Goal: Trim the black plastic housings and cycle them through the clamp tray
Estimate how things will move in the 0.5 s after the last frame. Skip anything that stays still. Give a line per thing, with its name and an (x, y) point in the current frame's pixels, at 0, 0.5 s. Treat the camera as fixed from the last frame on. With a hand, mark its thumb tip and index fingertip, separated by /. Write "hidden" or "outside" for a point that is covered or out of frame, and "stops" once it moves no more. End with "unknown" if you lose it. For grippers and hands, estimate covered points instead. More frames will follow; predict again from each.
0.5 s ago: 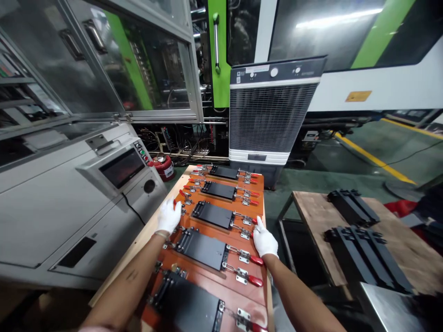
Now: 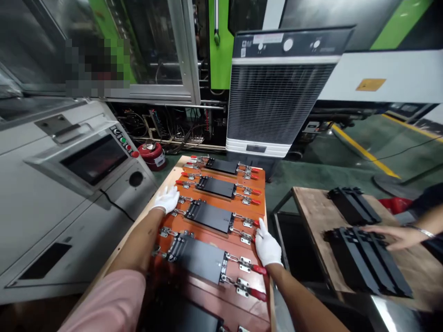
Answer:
left hand: (176, 191)/(177, 186) (171, 190)/(167, 186)

